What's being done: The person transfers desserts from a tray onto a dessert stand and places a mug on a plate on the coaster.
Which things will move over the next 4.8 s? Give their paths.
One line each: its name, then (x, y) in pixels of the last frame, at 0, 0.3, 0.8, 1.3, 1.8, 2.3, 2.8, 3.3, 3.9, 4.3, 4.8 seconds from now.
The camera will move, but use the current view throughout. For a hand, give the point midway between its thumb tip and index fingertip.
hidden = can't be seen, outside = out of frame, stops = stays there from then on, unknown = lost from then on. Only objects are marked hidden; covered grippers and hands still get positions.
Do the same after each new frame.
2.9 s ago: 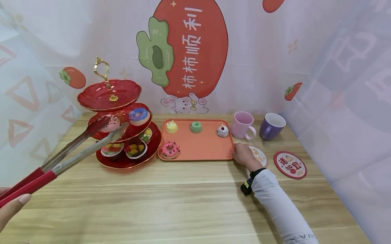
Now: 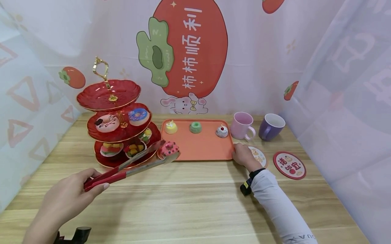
red-handled metal tongs: (129, 167) (133, 165) (140, 162) (141, 162) (142, 162) (138, 160) (133, 158) (127, 155) (114, 150) (110, 153) (94, 154)
pink donut with dark sprinkles: (169, 149) (168, 148) (168, 149) (169, 149) (170, 150) (170, 144) (169, 141) (166, 134) (157, 126) (155, 125) (141, 121)
left hand: (102, 186) (108, 182) (113, 179) (114, 180) (115, 180) (111, 179) (105, 178) (97, 178) (80, 177) (78, 178) (60, 177)

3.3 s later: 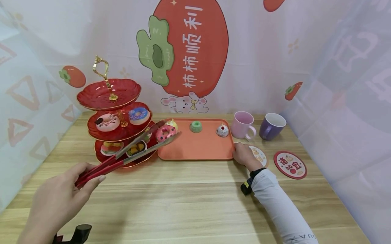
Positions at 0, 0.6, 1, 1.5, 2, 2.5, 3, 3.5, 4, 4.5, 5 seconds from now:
red-handled metal tongs: (127, 155) (114, 149) (110, 153) (94, 153) (82, 154) (82, 154) (79, 156) (78, 156) (80, 155) (90, 151) (114, 146)
pink donut with dark sprinkles: (166, 134) (157, 126) (155, 124) (141, 120) (127, 123) (124, 127) stops
left hand: (97, 177) (80, 177) (78, 177) (60, 176) (48, 178) (47, 178) (46, 179) (44, 179) (45, 180) (58, 174) (82, 168)

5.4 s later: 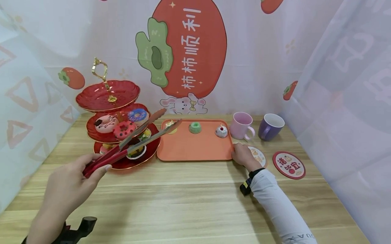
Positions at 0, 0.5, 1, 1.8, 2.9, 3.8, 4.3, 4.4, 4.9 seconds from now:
red-handled metal tongs: (131, 144) (146, 145) (148, 143) (149, 142) (148, 142) (150, 140) (149, 135) (148, 133) (139, 127)
small yellow cake with cream: (170, 126) (170, 126) (170, 126) (171, 126) (170, 126) (176, 122) (179, 113) (180, 111) (175, 98)
left hand: (104, 163) (119, 161) (125, 159) (130, 155) (128, 156) (127, 157) (124, 155) (122, 154) (113, 150)

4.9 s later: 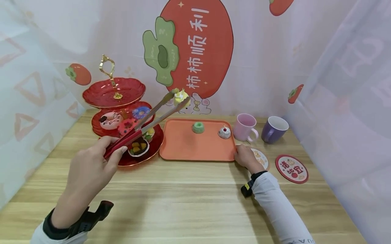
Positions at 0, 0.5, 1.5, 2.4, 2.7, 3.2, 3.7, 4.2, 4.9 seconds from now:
red-handled metal tongs: (145, 125) (129, 117) (97, 117) (90, 120) (91, 121) (94, 121) (98, 120) (117, 125) (135, 125)
small yellow cake with cream: (181, 98) (170, 80) (138, 81) (130, 84) (130, 87) stops
left hand: (118, 147) (99, 143) (65, 143) (57, 145) (56, 145) (60, 147) (67, 147) (88, 151) (108, 150)

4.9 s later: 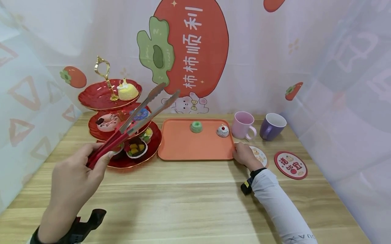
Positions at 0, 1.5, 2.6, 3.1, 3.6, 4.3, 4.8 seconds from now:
red-handled metal tongs: (131, 127) (163, 140) (169, 143) (171, 142) (170, 142) (167, 142) (165, 142)
left hand: (104, 152) (141, 155) (152, 156) (154, 154) (154, 154) (149, 154) (145, 155)

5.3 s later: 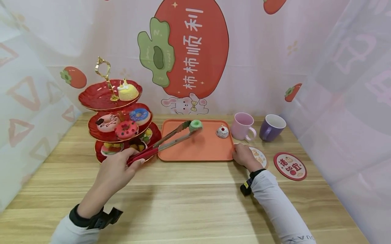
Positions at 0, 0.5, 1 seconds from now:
red-handled metal tongs: (162, 144) (150, 142) (143, 146)
small green cake: (195, 125) (187, 121) (184, 120)
left hand: (137, 159) (123, 160) (115, 162)

